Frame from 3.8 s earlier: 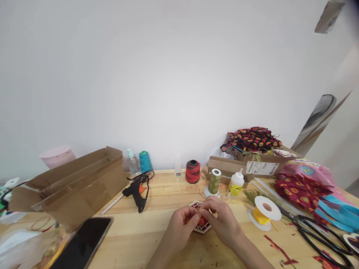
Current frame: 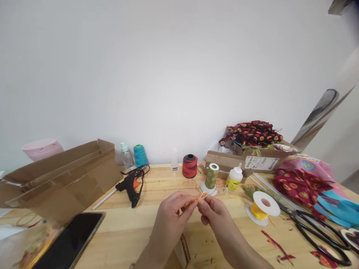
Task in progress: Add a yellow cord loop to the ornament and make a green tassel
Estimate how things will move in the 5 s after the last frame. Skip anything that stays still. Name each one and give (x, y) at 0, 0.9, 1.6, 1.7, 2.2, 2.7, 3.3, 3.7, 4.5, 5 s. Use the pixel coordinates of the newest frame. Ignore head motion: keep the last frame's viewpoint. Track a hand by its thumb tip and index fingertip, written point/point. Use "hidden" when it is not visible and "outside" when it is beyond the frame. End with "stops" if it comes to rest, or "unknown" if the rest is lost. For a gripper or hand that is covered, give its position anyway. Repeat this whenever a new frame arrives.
octagonal wooden ornament with red lattice front: (182, 249) (183, 252) (177, 251) (178, 252) (178, 253) (183, 251) (190, 254) (191, 249) (192, 244) (191, 243)
yellow cord loop: (200, 197) (194, 198) (198, 209) (199, 210) (199, 209) (196, 206) (200, 208) (199, 205) (193, 207) (195, 208)
left hand: (196, 204)/(200, 203) (193, 201)/(194, 205) (196, 211)/(196, 217) (197, 212)/(197, 217) (199, 211)/(200, 217) (197, 207)/(197, 207) (200, 210)/(200, 210) (197, 205)/(196, 210) (194, 208)/(196, 211) (194, 207)/(200, 210)
right hand: (198, 197)/(199, 207) (196, 198)/(195, 205) (201, 210)/(199, 209) (201, 211)/(199, 211) (201, 209)/(201, 209) (198, 207)/(200, 207) (200, 208)/(200, 211) (198, 206)/(196, 205) (204, 207)/(200, 208) (204, 206)/(201, 210)

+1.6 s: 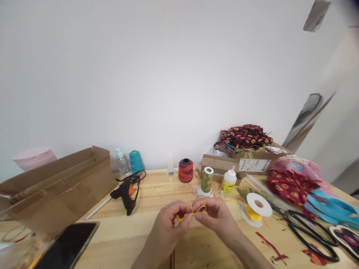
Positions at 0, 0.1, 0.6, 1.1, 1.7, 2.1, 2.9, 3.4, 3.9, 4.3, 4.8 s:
octagonal wooden ornament with red lattice front: (172, 256) (173, 258) (173, 258) (178, 256) (185, 259) (185, 254) (186, 249) stops
left hand: (190, 215)/(191, 221) (191, 216)/(192, 221) (193, 215)/(194, 221) (192, 212)/(192, 212) (194, 214)/(195, 214) (191, 209)/(191, 214) (189, 212)/(191, 215) (189, 212)/(194, 214) (189, 214)/(194, 215) (190, 211)/(192, 216) (189, 210)/(191, 213)
right hand: (196, 214)/(193, 213) (195, 215)/(194, 215) (195, 213)/(195, 213) (193, 211)/(194, 211) (195, 212)/(194, 215) (192, 210)/(190, 209) (198, 210)/(195, 212) (199, 209)/(196, 214) (199, 210)/(197, 216) (197, 210)/(200, 216) (197, 208)/(195, 211)

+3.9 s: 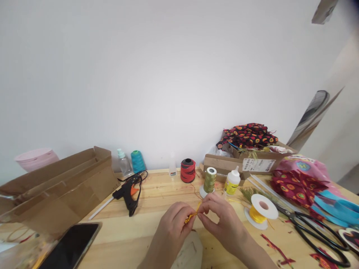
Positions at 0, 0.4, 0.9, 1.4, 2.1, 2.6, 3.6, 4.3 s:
octagonal wooden ornament with red lattice front: (190, 252) (189, 252) (190, 252) (191, 253) (190, 256) (192, 260) (192, 261) (192, 263)
left hand: (193, 216)/(197, 218) (193, 214)/(195, 218) (192, 212)/(194, 215) (192, 210)/(194, 213) (194, 210)/(193, 215) (198, 218)/(197, 223) (199, 217)/(197, 222) (201, 220)/(194, 225)
right hand: (202, 212)/(201, 218) (201, 212)/(203, 219) (200, 210)/(198, 213) (201, 210)/(198, 214) (202, 207)/(199, 205) (198, 218)/(197, 220) (204, 215)/(197, 221) (197, 220)/(200, 221)

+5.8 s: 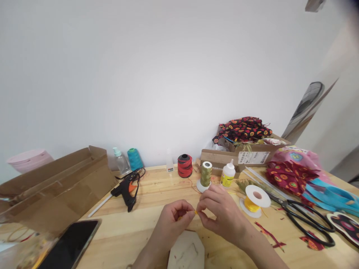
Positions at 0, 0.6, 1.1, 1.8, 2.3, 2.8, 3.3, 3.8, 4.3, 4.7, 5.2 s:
octagonal wooden ornament with red lattice front: (187, 253) (186, 250) (185, 244) (186, 246) (187, 247) (187, 250) (186, 247) (187, 246) (189, 240) (190, 240) (187, 239)
yellow cord loop: (195, 213) (185, 214) (188, 207) (191, 207) (192, 209) (192, 210) (190, 205) (189, 205) (188, 203) (189, 206) (187, 206)
left hand: (197, 211)/(194, 216) (194, 208)/(194, 213) (189, 207)/(191, 210) (189, 206)/(190, 209) (191, 208)/(190, 215) (195, 211)/(193, 217) (189, 206)/(189, 210) (189, 203)/(188, 206) (189, 203)/(189, 206) (192, 206)/(192, 210) (188, 207)/(191, 208)
right hand: (203, 207)/(200, 213) (200, 204)/(199, 212) (199, 206)/(194, 207) (192, 208)/(188, 207) (193, 210)/(191, 210) (193, 212)/(193, 214) (194, 205)/(195, 209) (193, 203)/(190, 207) (193, 203)/(190, 205) (196, 199)/(193, 201) (195, 203)/(192, 206)

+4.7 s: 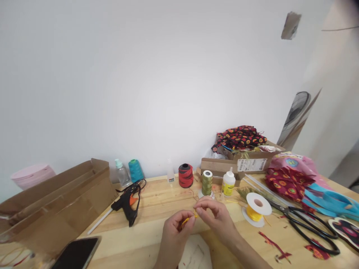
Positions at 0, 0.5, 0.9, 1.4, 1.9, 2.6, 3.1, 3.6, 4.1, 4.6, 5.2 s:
right hand: (199, 209)/(196, 212) (198, 214)/(195, 217) (199, 214)/(197, 219) (199, 210)/(199, 215) (197, 215)/(197, 221) (200, 210)/(198, 216) (196, 218)/(197, 220) (199, 216)/(201, 222) stops

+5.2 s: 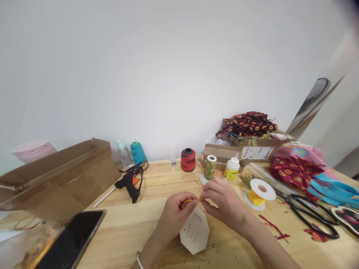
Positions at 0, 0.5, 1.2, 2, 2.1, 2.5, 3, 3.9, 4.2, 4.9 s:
left hand: (197, 200)/(200, 205) (197, 200)/(199, 203) (196, 198)/(198, 202) (198, 201)/(200, 206) (198, 202)/(200, 207) (197, 201)/(198, 205) (197, 202)/(202, 205) (195, 195)/(195, 199) stops
right hand: (204, 196)/(202, 202) (203, 196)/(201, 202) (203, 196)/(199, 199) (200, 199)/(201, 189) (200, 199)/(202, 189) (206, 198)/(205, 192) (201, 197)/(201, 201) (202, 195)/(200, 199) (200, 194)/(198, 198) (202, 195)/(202, 202)

